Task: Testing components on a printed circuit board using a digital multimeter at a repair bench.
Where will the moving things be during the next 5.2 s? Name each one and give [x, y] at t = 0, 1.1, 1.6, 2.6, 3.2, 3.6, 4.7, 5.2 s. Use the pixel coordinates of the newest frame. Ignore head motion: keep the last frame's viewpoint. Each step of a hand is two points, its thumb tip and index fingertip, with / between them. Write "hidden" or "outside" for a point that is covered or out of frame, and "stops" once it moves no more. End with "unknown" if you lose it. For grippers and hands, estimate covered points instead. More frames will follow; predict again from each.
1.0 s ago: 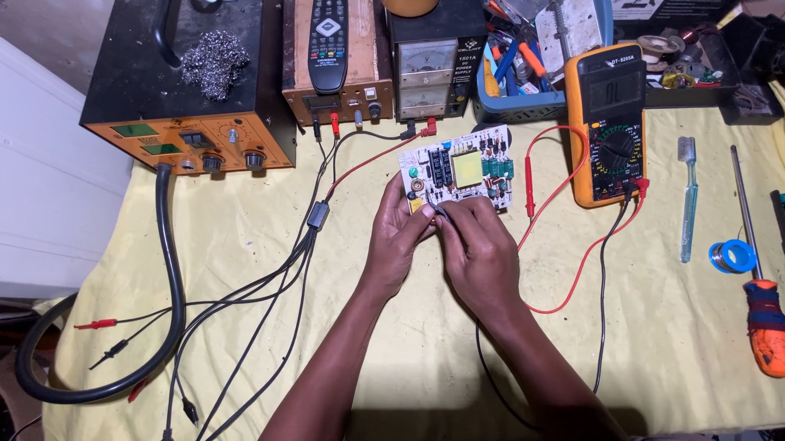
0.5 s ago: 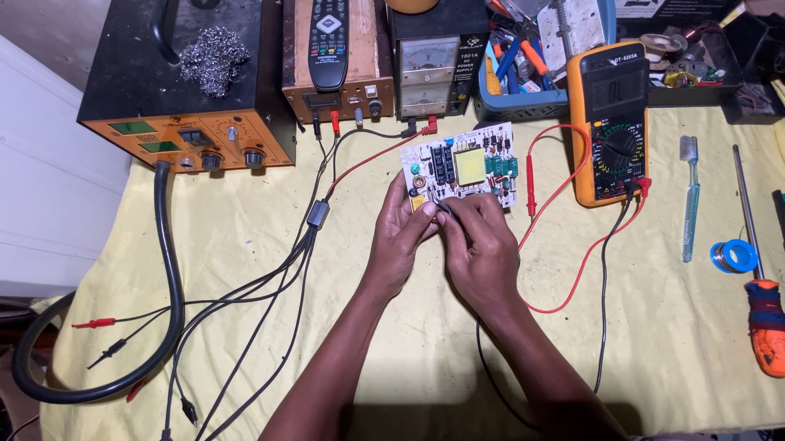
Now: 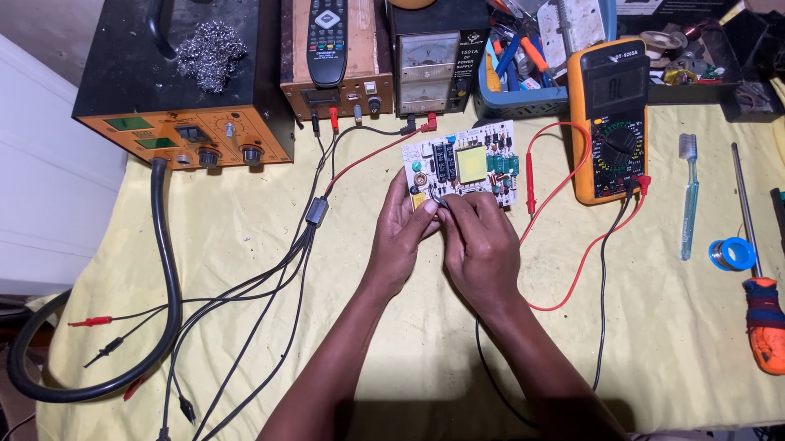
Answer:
printed circuit board: [460, 168] [472, 182] [468, 177] [465, 176] [464, 175] [462, 174] [461, 191] [498, 218]
metal tweezers: [446, 212] [493, 211] [468, 221] [470, 218] [472, 217] [538, 205] hidden hidden
left hand: [435, 199]/[415, 156] [436, 210]/[427, 168] [435, 207]/[422, 165] [436, 206]/[420, 164] [436, 205]/[419, 163] [432, 204]/[418, 164] [420, 201]/[425, 181] [429, 206]/[429, 176]
right hand: [445, 210]/[442, 199] [475, 194]/[476, 187] [456, 213]/[452, 206] [458, 210]/[455, 201] [462, 210]/[459, 202] [519, 187]/[519, 180] [530, 202]/[521, 180] [555, 235]/[555, 222]

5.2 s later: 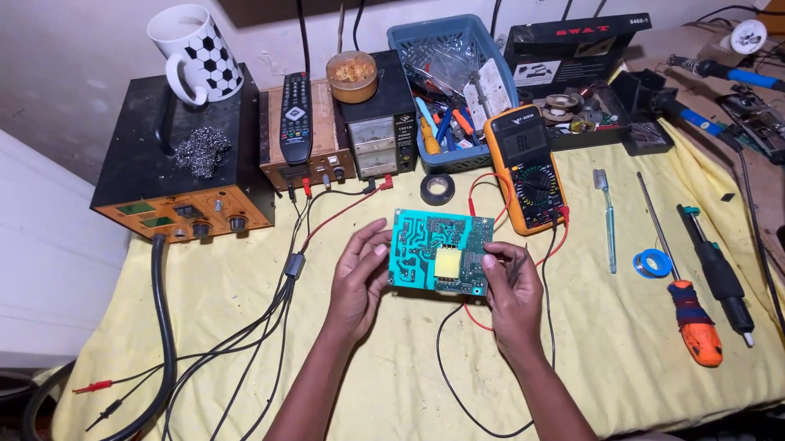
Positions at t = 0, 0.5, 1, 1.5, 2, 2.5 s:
printed circuit board: [440, 252] [429, 269] [407, 252] [404, 251] [407, 253] [411, 248]
metal tweezers: hidden hidden [585, 267] [595, 284] stops
blue and black soldering iron: [695, 120] [695, 120] [695, 120] [695, 120] [705, 110] [690, 228]
left hand: [382, 249]/[382, 224] [391, 265]/[398, 252] [370, 255]/[380, 243] [367, 254]/[377, 241] [370, 254]/[379, 240] [385, 263]/[382, 248]
right hand: [489, 260]/[488, 250] [496, 260]/[497, 243] [586, 284]/[588, 258] [650, 161]/[658, 148] [708, 97]/[685, 110] [683, 205]/[682, 206]

